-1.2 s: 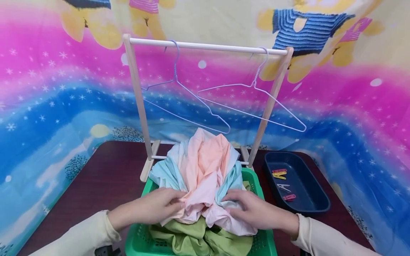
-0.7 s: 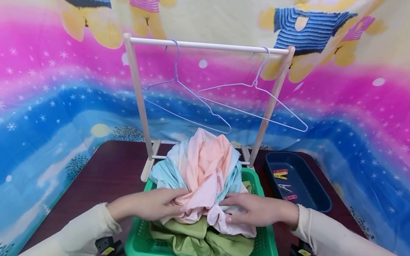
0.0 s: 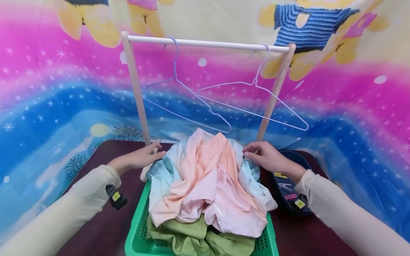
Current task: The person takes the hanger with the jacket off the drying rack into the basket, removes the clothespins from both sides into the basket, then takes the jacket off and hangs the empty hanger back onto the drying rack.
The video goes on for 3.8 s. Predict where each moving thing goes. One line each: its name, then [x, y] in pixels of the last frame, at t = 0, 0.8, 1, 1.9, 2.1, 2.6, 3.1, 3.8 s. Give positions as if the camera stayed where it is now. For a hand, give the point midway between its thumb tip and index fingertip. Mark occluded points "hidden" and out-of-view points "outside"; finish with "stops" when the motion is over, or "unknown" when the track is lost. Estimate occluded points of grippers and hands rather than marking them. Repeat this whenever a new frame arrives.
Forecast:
pastel pink and blue jacket: [208, 183] [206, 182] [206, 180] [208, 199] stops
left hand: [166, 149] [176, 147] [179, 138] [195, 227] [196, 219] [183, 155] [179, 148] [198, 143]
right hand: [245, 155] [234, 149] [236, 147] [220, 225] [221, 221] [240, 172] [235, 149] [224, 152]

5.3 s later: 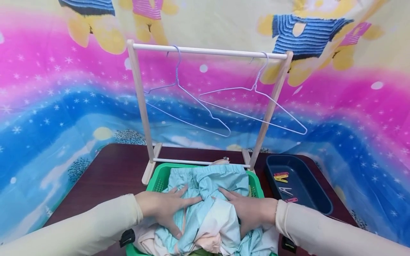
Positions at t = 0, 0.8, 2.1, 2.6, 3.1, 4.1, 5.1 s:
left hand: [196, 218] [199, 213] [191, 231] [192, 230] [192, 232] [192, 230] [189, 201]
right hand: [221, 221] [221, 215] [234, 212] [236, 222] [237, 224] [237, 224] [245, 202]

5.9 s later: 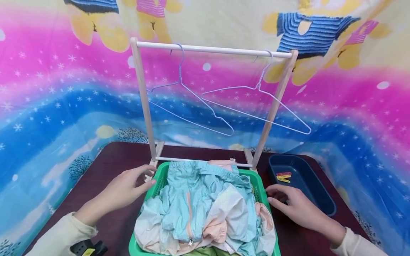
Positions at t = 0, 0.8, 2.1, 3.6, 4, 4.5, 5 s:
green plastic basket: [206, 218] [205, 216] [207, 208] [206, 190] [206, 186] [206, 183] [206, 181]
left hand: [158, 177] [151, 199] [151, 197] [156, 178] [158, 174] [159, 170] [159, 168]
right hand: [267, 196] [269, 207] [267, 199] [261, 182] [261, 179] [259, 175] [259, 173]

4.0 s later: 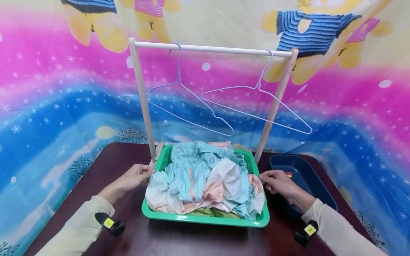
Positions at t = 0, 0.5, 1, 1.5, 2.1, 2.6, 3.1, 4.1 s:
left hand: [157, 174] [158, 171] [158, 169] [158, 168] [149, 165] [145, 166] stops
right hand: [261, 179] [260, 175] [259, 174] [259, 173] [266, 170] [295, 173] [319, 176] [328, 188]

